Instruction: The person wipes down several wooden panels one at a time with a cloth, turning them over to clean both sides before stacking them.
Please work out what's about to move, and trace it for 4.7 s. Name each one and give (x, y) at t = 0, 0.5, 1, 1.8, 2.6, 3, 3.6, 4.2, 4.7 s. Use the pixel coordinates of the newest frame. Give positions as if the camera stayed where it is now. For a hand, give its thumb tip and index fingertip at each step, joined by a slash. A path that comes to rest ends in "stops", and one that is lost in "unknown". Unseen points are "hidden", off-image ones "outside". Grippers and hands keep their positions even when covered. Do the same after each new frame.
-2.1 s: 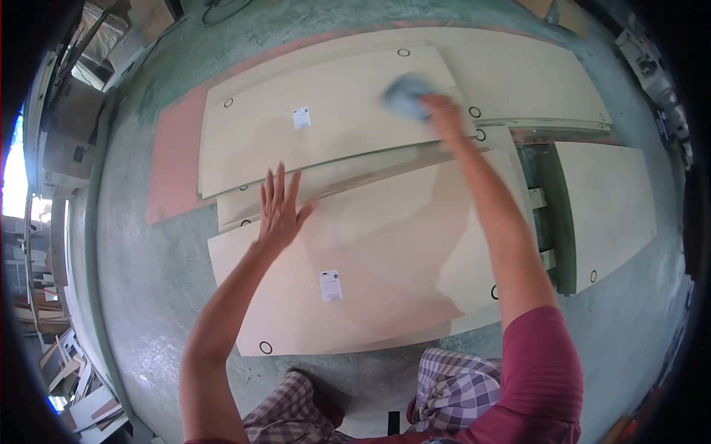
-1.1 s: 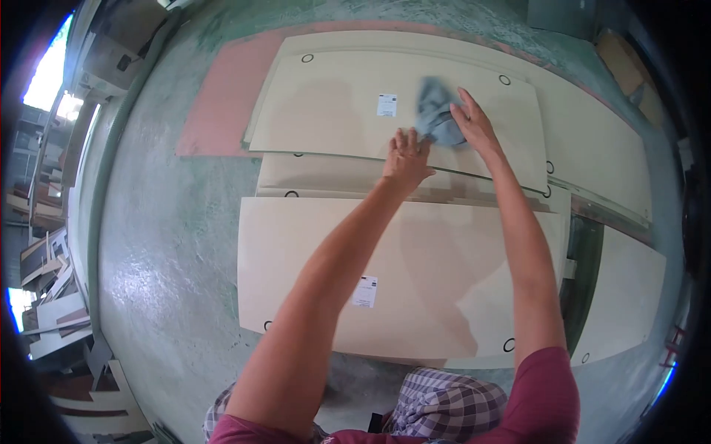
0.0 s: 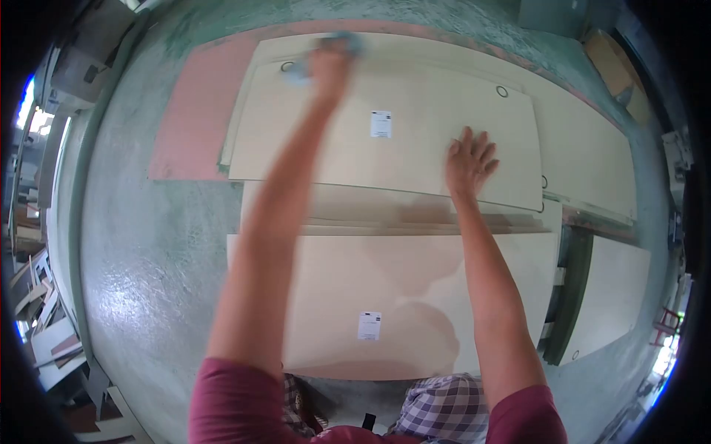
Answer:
blue-grey cloth: (328, 53) (188, 156) (176, 264) (562, 285) (546, 266) (308, 300) (513, 359) (539, 355) (457, 391)
left hand: (351, 56)/(346, 44) (193, 150)/(189, 151) (151, 269)/(152, 247) (270, 224)/(262, 214) (200, 235)/(189, 226) (227, 247)/(208, 223) (299, 221)/(286, 201) (348, 222)/(341, 206) (346, 228)/(337, 203)
right hand: (458, 144)/(472, 130) (458, 144)/(473, 130) (455, 164)/(461, 148) (561, 289)/(565, 285) (529, 255)/(548, 239) (284, 335)/(272, 318) (493, 373)/(487, 367) (524, 363)/(522, 356) (455, 400)/(447, 397)

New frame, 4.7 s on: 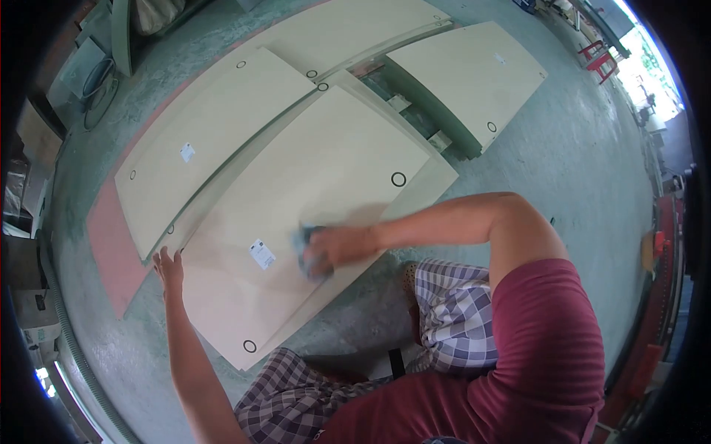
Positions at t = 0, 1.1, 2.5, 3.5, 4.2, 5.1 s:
blue-grey cloth: (313, 252) (355, 104) (278, 165) (381, 215) (621, 325) hidden
left hand: (178, 255)/(168, 251) (174, 241)/(157, 234) unknown
right hand: (327, 259)/(317, 264) (355, 110)/(353, 106) (286, 185)/(265, 182) (382, 223)/(378, 206) (637, 360)/(598, 268) unknown

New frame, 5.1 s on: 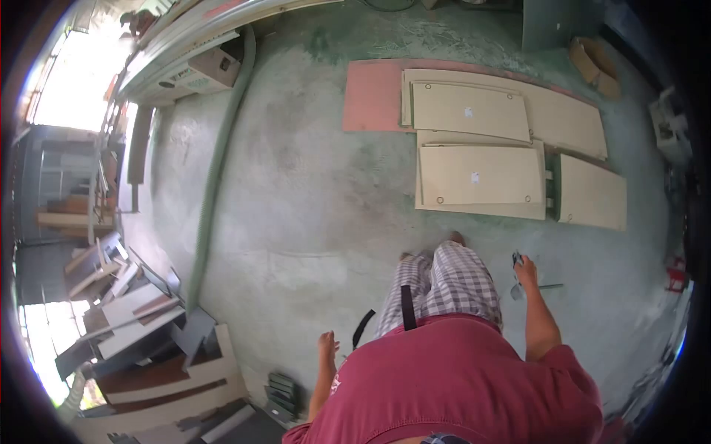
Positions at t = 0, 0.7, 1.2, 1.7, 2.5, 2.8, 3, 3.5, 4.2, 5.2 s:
blue-grey cloth: (518, 270) (463, 228) (442, 164) (376, 139) (372, 120) (392, 106) (416, 106) (454, 109) (419, 77) (436, 104)
left hand: (331, 330)/(331, 332) (289, 237)/(290, 240) (289, 161)/(292, 166) (268, 120)/(270, 123) (319, 87)/(324, 91) (333, 64)/(333, 64) (320, 60)/(316, 63) (396, 61)/(396, 62) (400, 70)/(403, 72) (411, 64)/(414, 67)
right hand: (517, 263)/(522, 256) (462, 221)/(466, 215) (444, 152)/(441, 161) (381, 125)/(383, 136) (371, 110)/(373, 117) (384, 98)/(381, 104) (380, 98)/(379, 105) (464, 104)/(459, 106) (415, 80)/(416, 75) (433, 110)/(434, 104)

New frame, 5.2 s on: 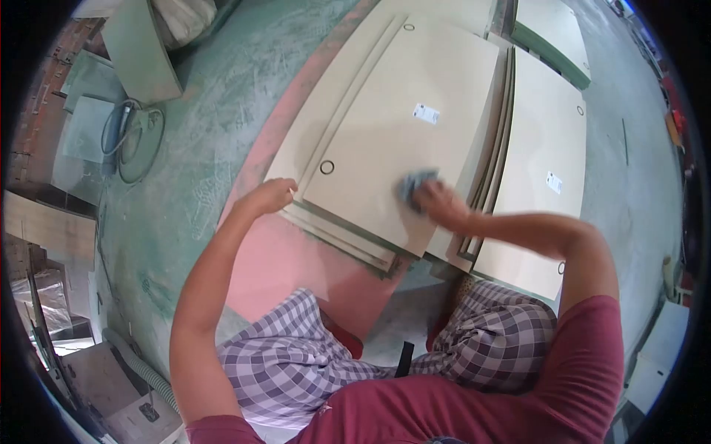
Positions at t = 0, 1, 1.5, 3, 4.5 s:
blue-grey cloth: (418, 191) (357, 74) (367, 67) (427, 65) (411, 244)
left hand: (288, 194)/(294, 189) (393, 145)/(381, 120) (397, 128)/(389, 102) (316, 89)/(312, 82) (267, 125)/(263, 126)
right hand: (429, 207)/(418, 197) (370, 83)/(362, 71) (375, 78)/(365, 70) (430, 82)/(426, 65) (423, 233)/(416, 227)

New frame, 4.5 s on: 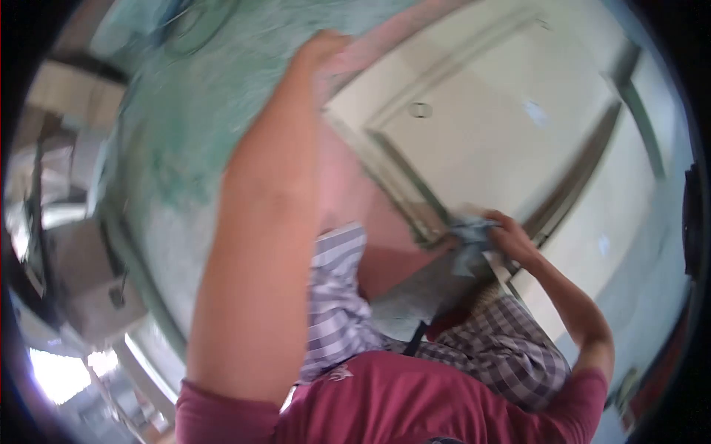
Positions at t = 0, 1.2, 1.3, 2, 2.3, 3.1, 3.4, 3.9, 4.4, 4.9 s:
blue-grey cloth: (472, 239) (485, 233) (488, 233) (504, 227) (500, 215) (535, 225) (540, 230) (543, 233) (545, 246) (551, 281)
beige wooden panel with white label: (511, 128) (511, 128) (511, 128) (511, 128) (511, 128) (518, 109) (529, 113) (543, 126) (568, 151) (580, 165)
left hand: (361, 42)/(352, 42) (305, 68)/(299, 64) (313, 62)/(304, 58) (333, 58)/(322, 53) (344, 36)/(338, 46) (435, 70)/(434, 86) (461, 57)/(462, 80) (476, 52)/(458, 71) (505, 75)/(486, 91) (544, 117)/(528, 138)
right hand: (491, 234)/(483, 223) (490, 209)/(470, 206) (492, 215)/(474, 207) (509, 197)/(487, 195) (516, 193)/(496, 202) (552, 198)/(529, 207) (558, 201)/(537, 216) (560, 210)/(543, 224) (565, 225)/(550, 235) (569, 260)/(558, 270)

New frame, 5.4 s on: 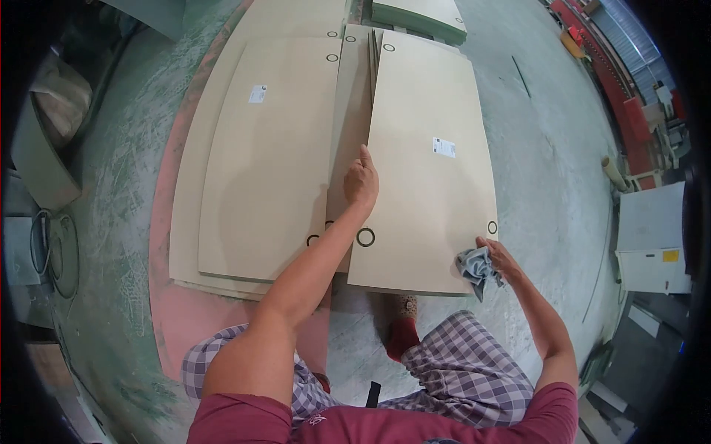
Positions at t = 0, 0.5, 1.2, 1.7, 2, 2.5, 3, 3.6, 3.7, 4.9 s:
blue-grey cloth: (478, 269) (498, 261) (533, 138) (331, 174) (304, 231) (278, 293) (298, 157) (346, 47) (376, 11) (439, 162)
beige wooden panel with white label: (428, 158) (446, 158) (466, 163) (562, 220) stops
left hand: (364, 147)/(368, 174) (398, 169)/(386, 180) (403, 166)/(388, 173) (156, 238)/(166, 240) (182, 246)/(191, 249) (181, 224)/(188, 224) (366, 241)/(362, 225) (377, 194)/(363, 153) (380, 191)/(367, 152) (368, 187)/(360, 154)
right hand: (480, 239)/(481, 254) (499, 231)/(503, 243) (551, 114)/(524, 115) (350, 197)/(344, 175) (330, 224)/(312, 219) (302, 272)/(283, 275) (328, 159)/(311, 152) (369, 62)/(350, 51) (398, 26)/(380, 13) (432, 177)/(433, 151)

